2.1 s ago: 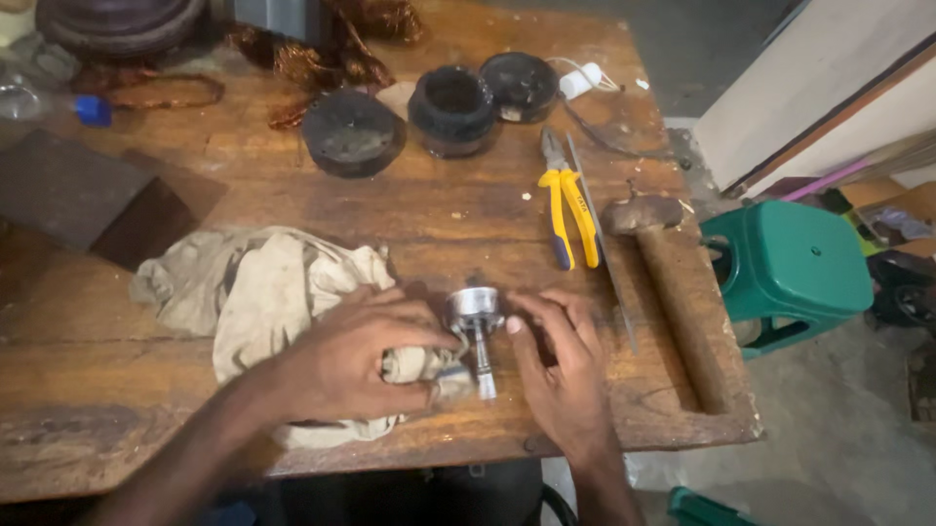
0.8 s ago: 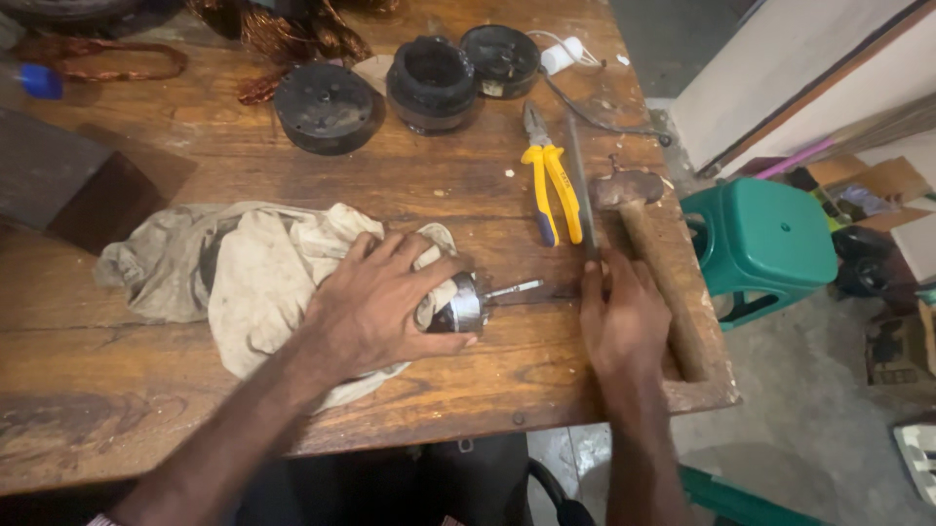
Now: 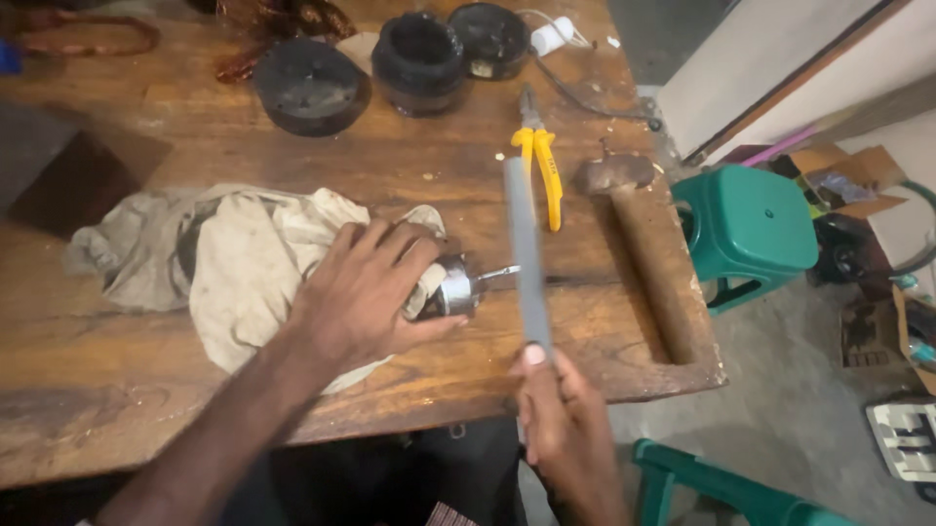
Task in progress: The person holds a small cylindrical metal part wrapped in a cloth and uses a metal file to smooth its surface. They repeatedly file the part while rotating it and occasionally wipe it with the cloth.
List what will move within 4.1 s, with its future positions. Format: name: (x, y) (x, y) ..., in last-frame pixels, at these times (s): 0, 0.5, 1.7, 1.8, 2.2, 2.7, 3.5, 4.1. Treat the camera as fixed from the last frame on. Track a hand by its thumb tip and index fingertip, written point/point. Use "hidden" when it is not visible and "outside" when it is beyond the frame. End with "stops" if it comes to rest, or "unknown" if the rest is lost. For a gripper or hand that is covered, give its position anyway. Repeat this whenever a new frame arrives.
cylindrical metal rotor with shaft: (455, 286) (451, 303) (427, 279) (432, 280) (441, 288) (445, 284) (453, 296) (451, 293)
flat metal file: (526, 263) (474, 304) (438, 265) (453, 289) (465, 300) (470, 295) (490, 267) (462, 252)
beige cloth rag: (252, 267) (263, 288) (236, 265) (239, 266) (253, 274) (262, 273) (277, 280) (274, 272)
left hand: (460, 331)/(433, 242) (451, 343)/(433, 267) (423, 310)/(402, 241) (430, 309)/(410, 241) (442, 316)/(422, 251) (447, 314)/(423, 246) (457, 325)/(436, 263) (448, 323)/(437, 254)
right hand: (528, 358)/(509, 371) (484, 389)/(496, 337) (455, 350)/(470, 310) (465, 365)/(482, 327) (476, 375)/(491, 344) (480, 369)/(496, 334) (488, 340)/(494, 299) (480, 325)/(489, 290)

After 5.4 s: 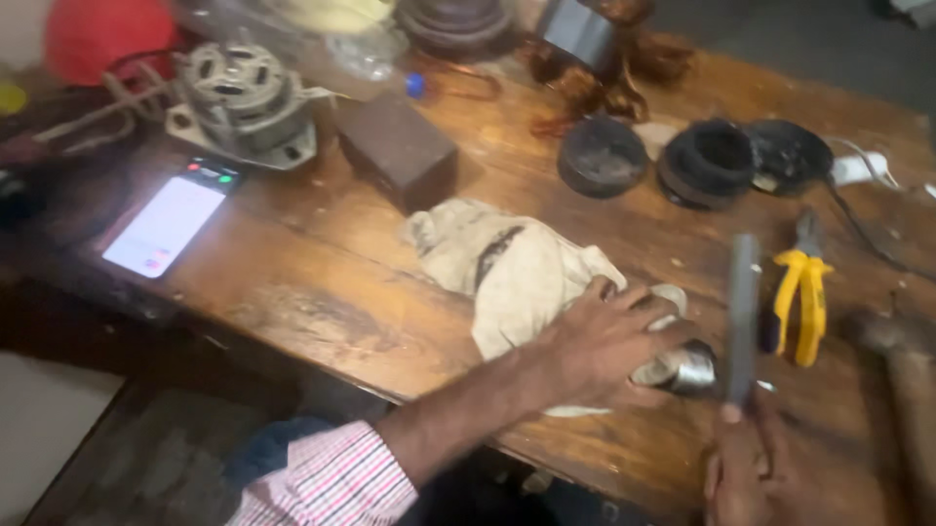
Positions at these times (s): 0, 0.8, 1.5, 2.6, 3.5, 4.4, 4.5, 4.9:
cylindrical metal rotor with shaft: (693, 368) (660, 342) (660, 342) (635, 335) (641, 325) (645, 338) (644, 337) (655, 348)
flat metal file: (741, 324) (737, 305) (721, 303) (665, 324) (679, 342) (671, 312) (671, 305) (699, 382)
beige cloth rag: (529, 288) (514, 283) (514, 283) (483, 258) (487, 258) (496, 266) stops
left hand: (673, 411)/(690, 323) (247, 202)/(214, 161) (337, 234)/(321, 193) (609, 369)/(624, 299) (622, 363)/(628, 290) (623, 372)/(643, 299) (622, 373)/(631, 302) (621, 385)/(656, 306)
right hand: (730, 425)/(751, 400) (698, 371)/(742, 354) (682, 370)/(708, 355) (649, 397)/(673, 365) (656, 424)/(690, 391) (659, 384)/(679, 354) (660, 376)/(682, 347) (669, 468)/(692, 432)

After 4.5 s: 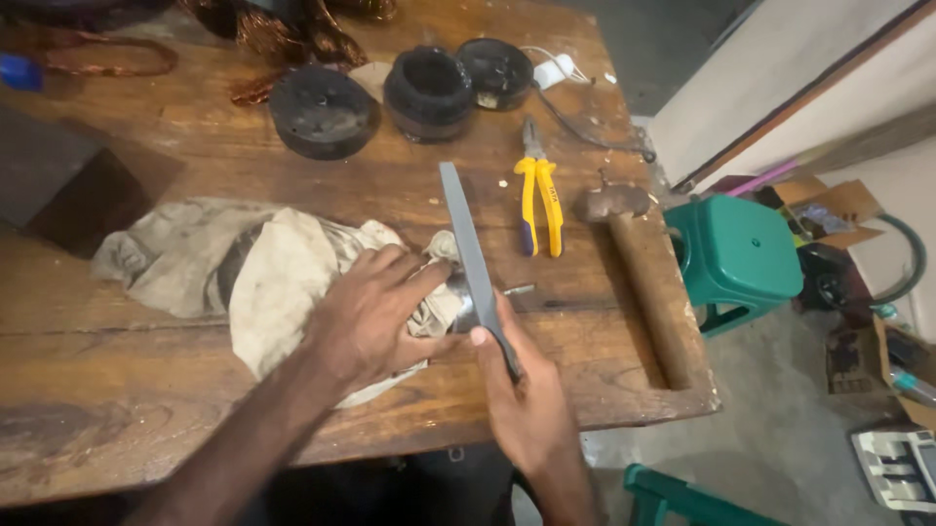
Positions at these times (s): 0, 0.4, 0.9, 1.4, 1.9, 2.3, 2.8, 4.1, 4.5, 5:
cylindrical metal rotor with shaft: (462, 302) (475, 308) (473, 312) (468, 320) (477, 324) (473, 331) (505, 304) (468, 303) (471, 310) (479, 350)
flat metal file: (472, 263) (523, 322) (495, 285) (487, 301) (546, 278) (573, 284) (613, 297) (674, 336) (673, 332) (652, 331)
beige cloth rag: (281, 283) (282, 285) (281, 291) (281, 298) (280, 304) (264, 305) (378, 339) (222, 274) (258, 333) (260, 329)
left hand: (454, 347)/(439, 271) (458, 359)/(463, 265) (465, 356)/(450, 274) (466, 357)/(451, 279) (468, 368)/(457, 281) (399, 276)/(399, 258) (510, 406)/(527, 341) (246, 190)/(173, 100) (494, 349)/(447, 270) (468, 400)/(457, 315)
right hand: (485, 340)/(497, 299) (525, 417)/(533, 370) (496, 371)/(511, 327) (490, 394)/(514, 342) (532, 355)/(554, 306) (544, 370)/(574, 321) (571, 375)/(604, 335) (602, 426)/(650, 379) (601, 422)/(649, 376) (589, 423)/(635, 372)

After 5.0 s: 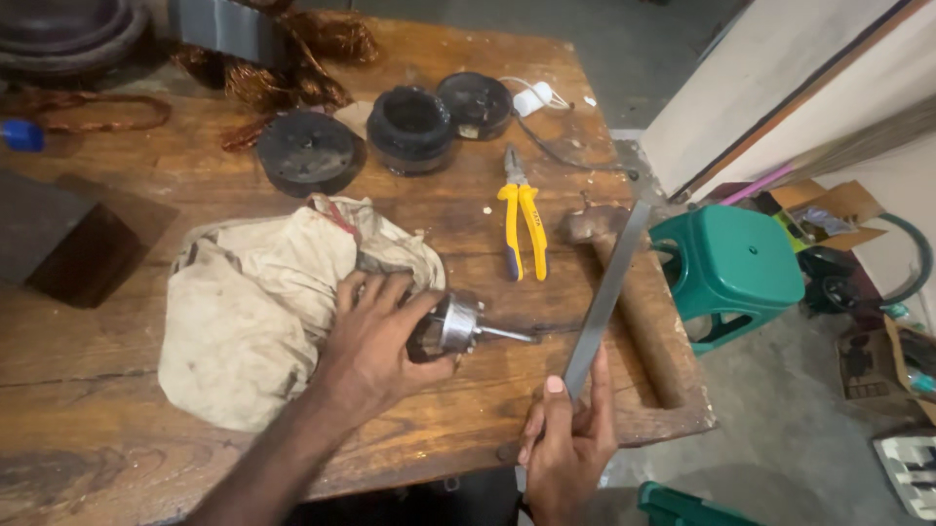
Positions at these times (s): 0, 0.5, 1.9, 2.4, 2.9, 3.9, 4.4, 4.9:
cylindrical metal rotor with shaft: (456, 324) (457, 329) (424, 295) (415, 293) (411, 289) (412, 288) (416, 293) (414, 301)
flat metal file: (605, 302) (589, 301) (494, 292) (451, 298) (440, 291) (438, 283) (438, 269) (421, 252)
beige cloth rag: (271, 307) (268, 303) (240, 314) (225, 308) (229, 300) (229, 297) (229, 296) (219, 295)
left hand: (449, 369)/(438, 297) (416, 343)/(431, 282) (450, 331)/(416, 258) (424, 342)/(398, 261) (417, 333)/(396, 262) (428, 341)/(401, 263) (424, 339)/(388, 272) (424, 344)/(394, 273)
right hand: (552, 382)/(594, 341) (545, 380)/(585, 338) (487, 375)/(510, 323) (462, 377)/(475, 327) (458, 369)/(465, 323) (446, 354)/(462, 308) (437, 336)/(457, 291) (431, 324)/(447, 282)

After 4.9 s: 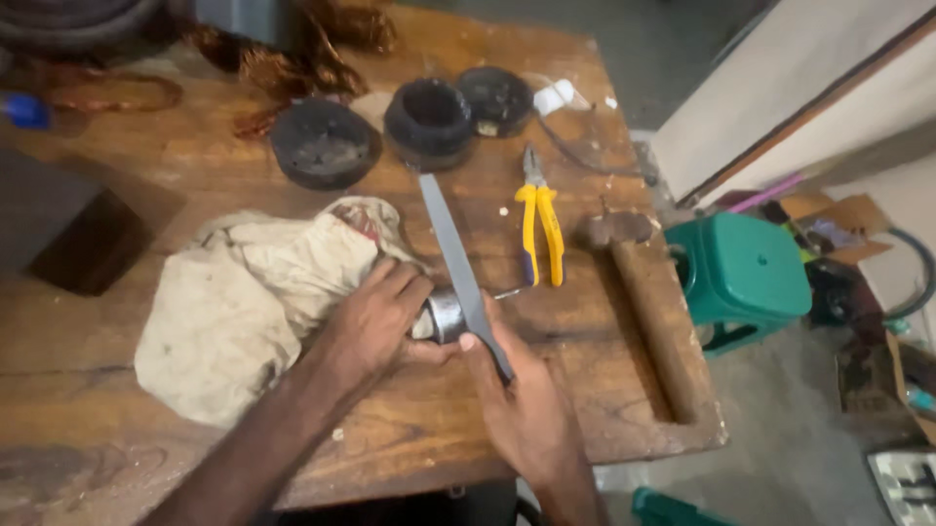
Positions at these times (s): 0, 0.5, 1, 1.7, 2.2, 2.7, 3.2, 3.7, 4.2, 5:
flat metal file: (459, 270) (462, 269) (520, 336) (482, 310) (484, 317) (483, 321) (490, 335) (506, 329) (525, 314) (532, 309)
beige cloth rag: (253, 304) (261, 308) (257, 303) (264, 305) (261, 306) (265, 304) (266, 305) (272, 304) (272, 303) (263, 310)
left hand: (454, 359)/(425, 286) (456, 364)/(433, 287) (470, 349)/(438, 276) (462, 357)/(433, 279) (462, 352)/(430, 284) (466, 362)/(441, 289) (461, 364)/(441, 281) (471, 363)/(450, 278) (475, 365)/(449, 274) (423, 286)/(420, 242)
right hand: (468, 344)/(482, 301) (481, 351)/(493, 306) (520, 424)/(534, 379) (492, 391)/(506, 342) (494, 400)/(511, 352) (485, 383)/(505, 334) (489, 393)/(511, 346) (521, 403)/(534, 351) (525, 390)/(535, 344) (533, 388)/(544, 345)

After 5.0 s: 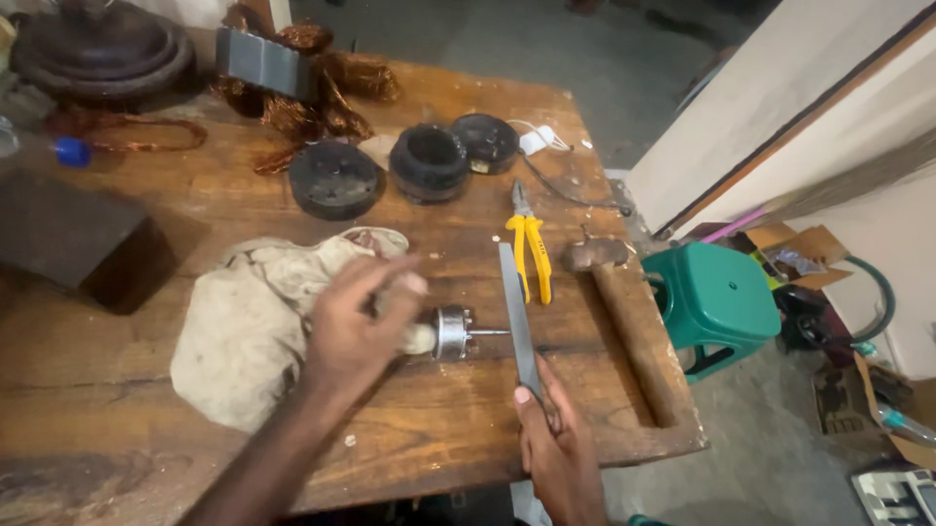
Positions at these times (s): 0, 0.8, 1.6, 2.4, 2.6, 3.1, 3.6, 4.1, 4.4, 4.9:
cylindrical metal rotor with shaft: (450, 333) (376, 262) (410, 252) (410, 252) (410, 252) (414, 257) (426, 307) (438, 331) (444, 344) (475, 321)
flat metal file: (518, 324) (522, 325) (534, 328) (622, 345) (628, 346) (620, 342) (599, 332) (583, 328) stops
beige cloth rag: (272, 321) (246, 319) (314, 335) (291, 322) (279, 286) (247, 308) (269, 312) (263, 320) (248, 303) (292, 334)
left hand: (419, 299)/(415, 261) (396, 271)/(386, 228) (491, 392)/(502, 381) (358, 309)/(338, 289) (349, 235)/(295, 198) (422, 270)/(397, 234) (442, 338)/(439, 283) (438, 374)/(433, 294) (318, 256)/(339, 252) (466, 355)/(456, 312)
right hand: (520, 397)/(529, 359) (518, 401)/(531, 359) (528, 407)/(541, 365) (578, 413)/(609, 381) (577, 416)/(611, 384) (571, 414)/(606, 382) (565, 405)/(590, 366) stops

